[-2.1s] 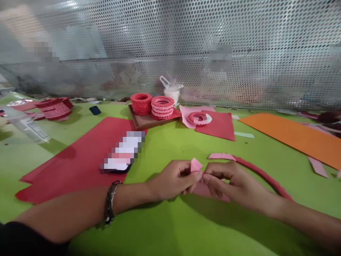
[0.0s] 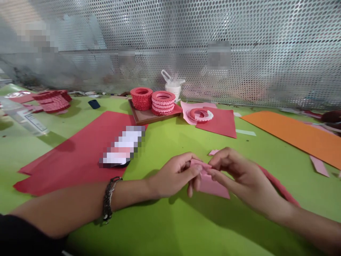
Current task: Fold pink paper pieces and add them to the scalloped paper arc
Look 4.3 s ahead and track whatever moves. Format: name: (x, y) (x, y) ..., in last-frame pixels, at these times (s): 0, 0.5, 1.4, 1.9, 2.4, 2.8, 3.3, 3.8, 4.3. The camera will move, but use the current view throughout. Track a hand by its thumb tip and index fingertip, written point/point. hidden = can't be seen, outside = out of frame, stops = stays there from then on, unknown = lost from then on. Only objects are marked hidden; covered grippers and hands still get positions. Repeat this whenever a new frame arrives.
small folded pink paper piece: (201, 167) (204, 176) (202, 171) (202, 173) stops
left hand: (202, 167)/(204, 174) (206, 178)/(209, 187) (203, 168)/(205, 181) (204, 173)/(202, 185) (206, 175)/(204, 185) (209, 176)/(207, 192) (207, 173)/(206, 189) (210, 185)/(212, 192) (206, 176)/(205, 194)
right hand: (209, 169)/(211, 171) (227, 188)/(207, 192) (209, 175)/(206, 178) (207, 174)/(204, 174) (209, 174)/(206, 178) (214, 182)/(212, 187) (208, 188)/(208, 190) (206, 188)/(201, 188) (208, 171)/(209, 176)

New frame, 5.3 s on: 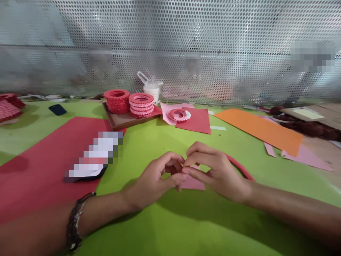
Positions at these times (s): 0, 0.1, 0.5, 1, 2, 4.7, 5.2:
small folded pink paper piece: (182, 167) (181, 168) (178, 158) (178, 160) (178, 164) (103, 128) (153, 135)
red and pink scalloped paper arc: (238, 165) (238, 165) (247, 176) (247, 144) (196, 167) hidden hidden
left hand: (187, 175)/(186, 169) (185, 170)/(184, 166) (177, 161)/(181, 157) (178, 166)/(181, 158) (180, 169)/(185, 161) (101, 124)/(107, 136) (152, 136)/(156, 138)
right hand: (181, 167)/(185, 172) (183, 162)/(183, 166) (192, 147)/(196, 148) (213, 140)/(210, 138) (208, 161)/(203, 171) unknown

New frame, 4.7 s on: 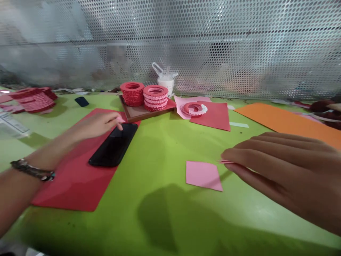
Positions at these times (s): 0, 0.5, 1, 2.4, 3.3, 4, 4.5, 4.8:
small folded pink paper piece: (119, 119) (168, 128) (195, 155) (203, 163) (198, 163) (198, 164) (198, 170) (198, 171)
red and pink scalloped paper arc: hidden hidden (231, 167) (219, 164) (218, 168) (214, 167) (215, 175) (233, 179)
left hand: (118, 115)/(123, 127) (167, 129)/(171, 132) (198, 155)/(212, 155) (202, 156)/(214, 163) (208, 164)/(209, 162) (205, 164)/(206, 163) (213, 176)/(204, 172) (208, 180)/(202, 164)

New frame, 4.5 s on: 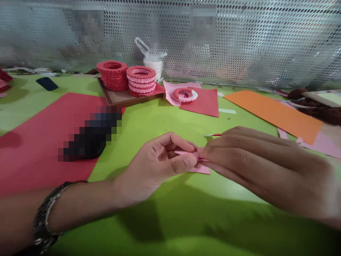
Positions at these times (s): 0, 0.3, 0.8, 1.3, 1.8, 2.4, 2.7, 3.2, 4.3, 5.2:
small folded pink paper piece: hidden hidden hidden (196, 171) (176, 143) (172, 151) (170, 148) (173, 146) (167, 138) (164, 122)
red and pink scalloped paper arc: (205, 159) hidden (252, 110) (252, 115) (210, 149) (207, 145) (206, 145) (208, 144) (200, 148) (196, 135)
pink paper square: (199, 169) (199, 169) (199, 169) (199, 169) (199, 169) (199, 169) (199, 169) (199, 169) (199, 169) (181, 153)
left hand: (202, 161)/(193, 157) (197, 165)/(191, 149) (200, 187)/(198, 166) (201, 182)/(196, 168) (178, 150)/(179, 140) (177, 157)/(174, 156) (175, 152)/(173, 150) (176, 150)/(177, 148) (171, 144)/(173, 140) (173, 157)/(178, 147)
right hand: (214, 158)/(206, 165) (217, 154)/(207, 155) (218, 156)/(221, 161) (208, 159)/(208, 160) (196, 154)/(196, 152) (201, 152)/(198, 150) (199, 153)/(196, 151) (210, 145)/(206, 143) (214, 140)/(205, 133) (182, 168)/(178, 154)

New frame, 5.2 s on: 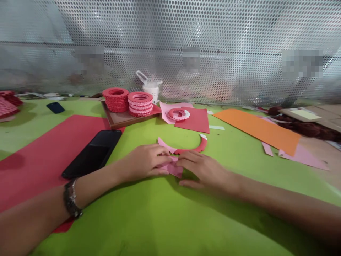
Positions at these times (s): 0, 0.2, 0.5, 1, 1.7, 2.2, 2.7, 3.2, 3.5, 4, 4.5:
pink paper square: (172, 167) (174, 166) (173, 166) (177, 166) (176, 163) (175, 173) (178, 171) (184, 171) (184, 170) (183, 169) (181, 169)
left hand: (169, 172)/(173, 163) (168, 168)/(171, 165) (168, 169)/(174, 164) (175, 173)/(177, 163) (178, 172)/(183, 149) (178, 166)/(173, 170) (179, 166)/(170, 176) (184, 178)/(178, 187) (181, 174)/(174, 190) (181, 169)/(176, 182) (180, 166)/(176, 174)
right hand: (177, 184)/(173, 169) (181, 170)/(177, 170) (185, 170)/(180, 171) (182, 168)/(193, 170) (196, 165)/(185, 167) (195, 172)/(188, 177) (184, 163)/(185, 168) (185, 159)/(187, 163) (188, 155)/(186, 151) (185, 161)/(193, 176) (181, 164)/(186, 182)

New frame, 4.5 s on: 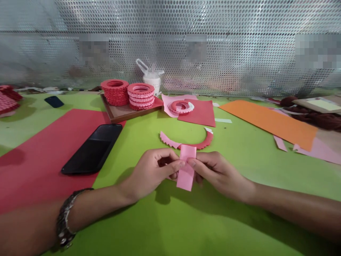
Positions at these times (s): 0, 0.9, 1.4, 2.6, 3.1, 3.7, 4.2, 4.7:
pink paper square: (186, 167) (180, 156) (185, 170) (186, 170) (188, 170) (189, 174) (184, 159) (183, 158)
left hand: (186, 163)/(181, 171) (178, 150)/(173, 160) (184, 158)/(184, 164) (187, 169)/(188, 171) (184, 167)/(185, 172) (193, 175)/(198, 191) (182, 160)/(183, 158) (188, 165)/(186, 158)
right hand: (186, 161)/(192, 181) (192, 171)/(183, 165) (190, 167)/(192, 172) (188, 168)/(197, 179) (191, 161)/(198, 177) (195, 169)/(188, 171) (200, 167)/(190, 170) (191, 156)/(194, 158)

